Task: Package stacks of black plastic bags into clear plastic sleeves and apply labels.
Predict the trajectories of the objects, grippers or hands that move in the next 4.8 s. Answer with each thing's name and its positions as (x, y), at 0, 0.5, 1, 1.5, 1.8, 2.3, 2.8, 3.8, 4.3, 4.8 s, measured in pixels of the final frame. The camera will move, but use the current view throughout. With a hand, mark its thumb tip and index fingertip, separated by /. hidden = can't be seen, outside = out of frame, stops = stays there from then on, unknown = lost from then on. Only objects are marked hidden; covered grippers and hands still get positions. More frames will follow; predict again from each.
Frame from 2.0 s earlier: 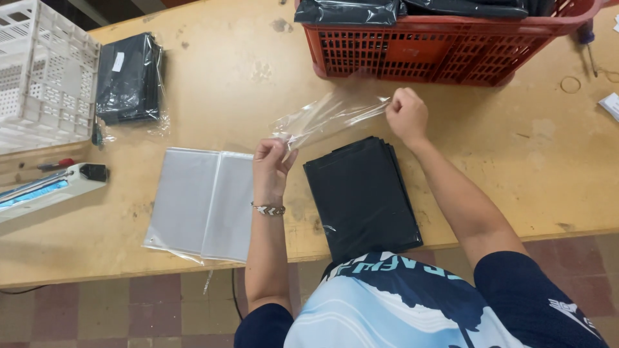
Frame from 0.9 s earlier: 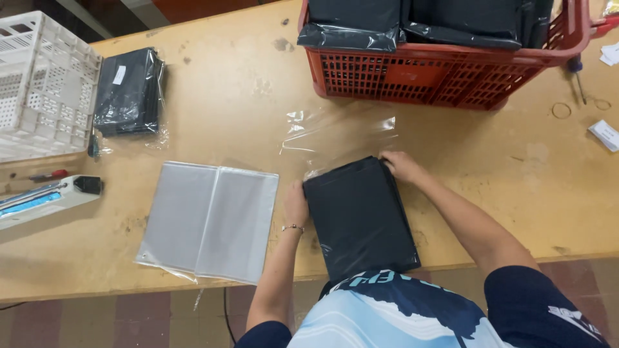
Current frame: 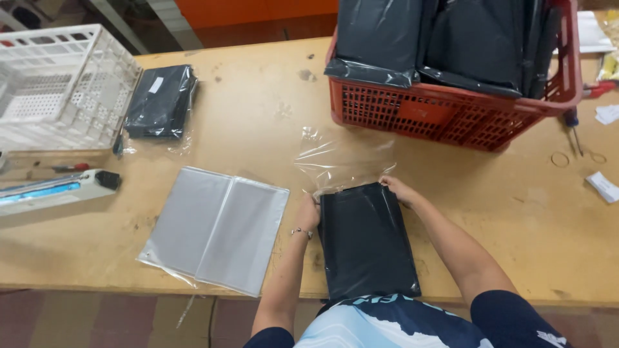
clear plastic sleeve: (346, 162) (354, 161) (370, 156) (372, 164) (370, 161) (372, 163) (375, 175) (376, 175) (373, 176) (369, 174)
left hand: (317, 204)/(313, 203) (332, 202)/(332, 206) (335, 186)/(337, 203) (344, 194)/(338, 198) (343, 194)/(334, 204) (347, 195)/(336, 204) (336, 213)/(331, 214) (336, 209)/(334, 203) (341, 203)/(347, 196) (334, 213)/(340, 216)
right hand: (376, 182)/(376, 186) (387, 187)/(387, 187) (428, 188)/(413, 199) (412, 200)/(420, 198) (408, 190)/(415, 197) (404, 188)/(417, 200) (418, 197)/(424, 205) (398, 204)/(398, 202) (402, 202)/(393, 202) (405, 199)/(399, 195)

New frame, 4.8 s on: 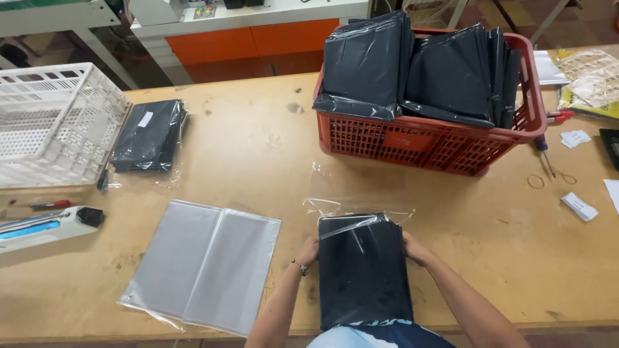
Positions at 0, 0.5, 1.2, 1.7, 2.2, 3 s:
clear plastic sleeve: (359, 201) (357, 199) (359, 196) (359, 197) (362, 208) (366, 218)
stack of black plastic bags: (364, 269) (366, 265) (366, 265) (366, 265) (366, 265) (368, 255)
left hand: (326, 241)/(333, 244) (322, 250)/(325, 248) (324, 238)/(324, 235) (336, 237)/(325, 241) (318, 251)/(314, 252) (324, 244)/(322, 249)
right hand: (396, 225)/(390, 220) (395, 237)/(392, 231) (406, 230)/(402, 227) (392, 223)/(405, 223) (409, 234)/(412, 233) (413, 245)/(412, 247)

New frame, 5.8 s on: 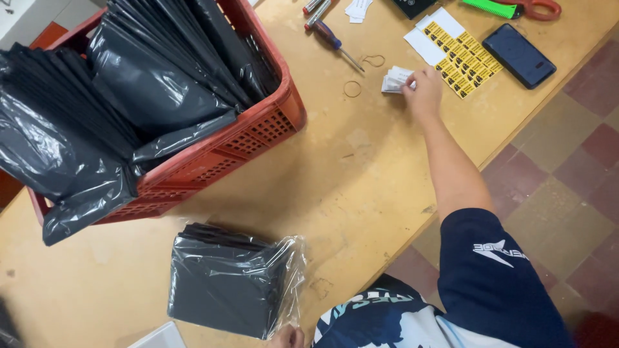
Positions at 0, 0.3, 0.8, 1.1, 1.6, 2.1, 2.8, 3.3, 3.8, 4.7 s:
clear plastic sleeve: (238, 282) (241, 278) (233, 269) (229, 277) (240, 269) (236, 275) (128, 300) (24, 302) (34, 297) (34, 297)
stack of black plastic bags: (226, 281) (226, 281) (226, 281) (226, 281) (226, 281) (220, 279) (115, 296) (17, 298) (27, 291) (27, 291)
small white label: (399, 79) (386, 105) (299, 308) (235, 280) (221, 271) (218, 275) (93, 289) outside (5, 297) (5, 297)
left hand: (294, 330)/(290, 344) (293, 321)/(289, 323) (290, 331)/(288, 332) (303, 344)/(302, 342) (312, 343)/(310, 338) (259, 300)/(273, 296) outside outside outside (163, 187)/(118, 162)
right hand: (403, 87)/(407, 83) (389, 110)/(390, 111) (299, 311)/(284, 307) (239, 294)/(229, 276) (330, 246)/(326, 245) (219, 275)/(245, 229) (144, 279)/(145, 275) (51, 289)/(51, 279) (134, 283)/(133, 283) (206, 111)/(197, 90)

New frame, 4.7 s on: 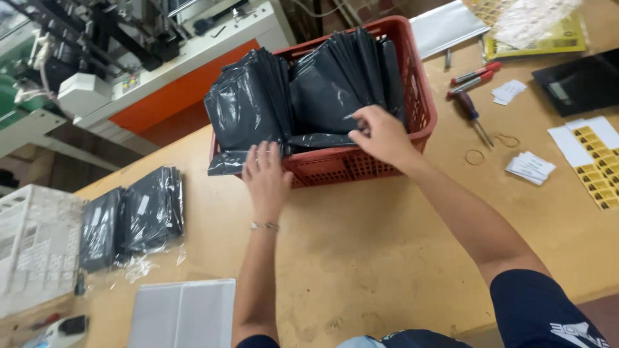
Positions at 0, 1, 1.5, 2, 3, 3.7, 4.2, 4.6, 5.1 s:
stack of black plastic bags: (248, 111) (246, 108) (241, 101) (241, 99) (240, 101) (241, 104) (239, 103) (237, 106) (292, 266)
left hand: (288, 176)/(275, 145) (283, 162)/(257, 148) (274, 147)/(222, 121) (264, 147)/(237, 115) (234, 135)/(243, 131) (262, 146)/(244, 128) (255, 137)/(222, 113) (229, 111)/(203, 79) (352, 335)/(355, 333)
right hand: (351, 133)/(353, 116) (271, 125)/(278, 124) (266, 99)/(258, 111) (277, 98)/(272, 100) (272, 102)/(271, 107) (274, 101)/(272, 106) (274, 106)/(270, 110) (268, 100)/(263, 118) (323, 177)/(300, 183)

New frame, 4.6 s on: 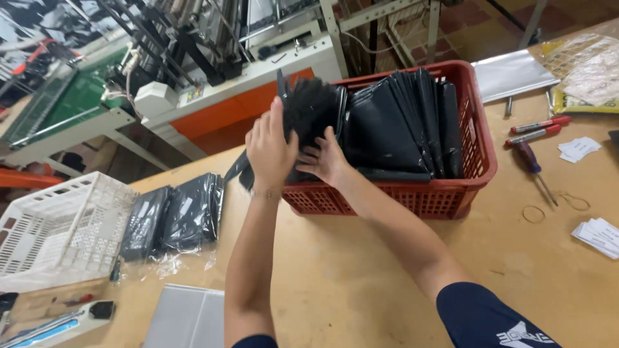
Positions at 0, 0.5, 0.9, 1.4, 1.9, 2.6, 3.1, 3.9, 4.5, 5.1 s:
stack of black plastic bags: (295, 126) (319, 301) (344, 305) (341, 303) (337, 306) (337, 315) (348, 309) (350, 314) (358, 300) (354, 307)
left hand: (291, 130)/(277, 99) outside outside (321, 340)/(325, 344) (325, 346)/(314, 344) outside/(328, 344) outside/(334, 347) (318, 341)/(317, 337) (330, 311)/(317, 297) outside/(318, 329)
right hand: (328, 124)/(317, 140) (368, 206)/(343, 208) (386, 264)/(392, 260) (392, 321)/(406, 325) (383, 322)/(395, 319) (364, 308)/(379, 313) (375, 304)/(385, 291) (373, 323)/(399, 325) (383, 320)/(400, 317) (382, 318)/(398, 318)

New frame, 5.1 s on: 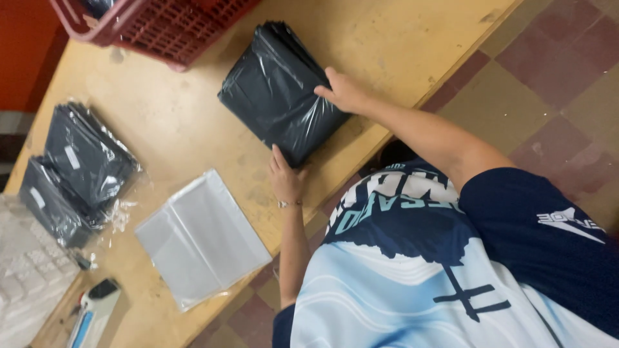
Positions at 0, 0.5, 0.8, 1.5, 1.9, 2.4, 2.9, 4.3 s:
stack of black plastic bags: (281, 94) (280, 93) (283, 94) (299, 115) stops
clear plastic sleeve: hidden hidden hidden (195, 239) (195, 239) (195, 244) (170, 270) (126, 311)
left hand: (311, 167)/(274, 147) (295, 163)/(267, 145) (295, 155)/(290, 148) (247, 229)/(237, 233) (245, 225)/(237, 233) (243, 224)/(233, 231) (178, 274)/(184, 268) (202, 281)/(185, 293)
right hand: (314, 88)/(329, 81) (316, 85)/(330, 79) (308, 96)/(322, 71) (335, 90)/(338, 65) (287, 134)/(277, 125) (257, 208)/(251, 204) (226, 240)/(225, 237) (143, 326)/(157, 324)

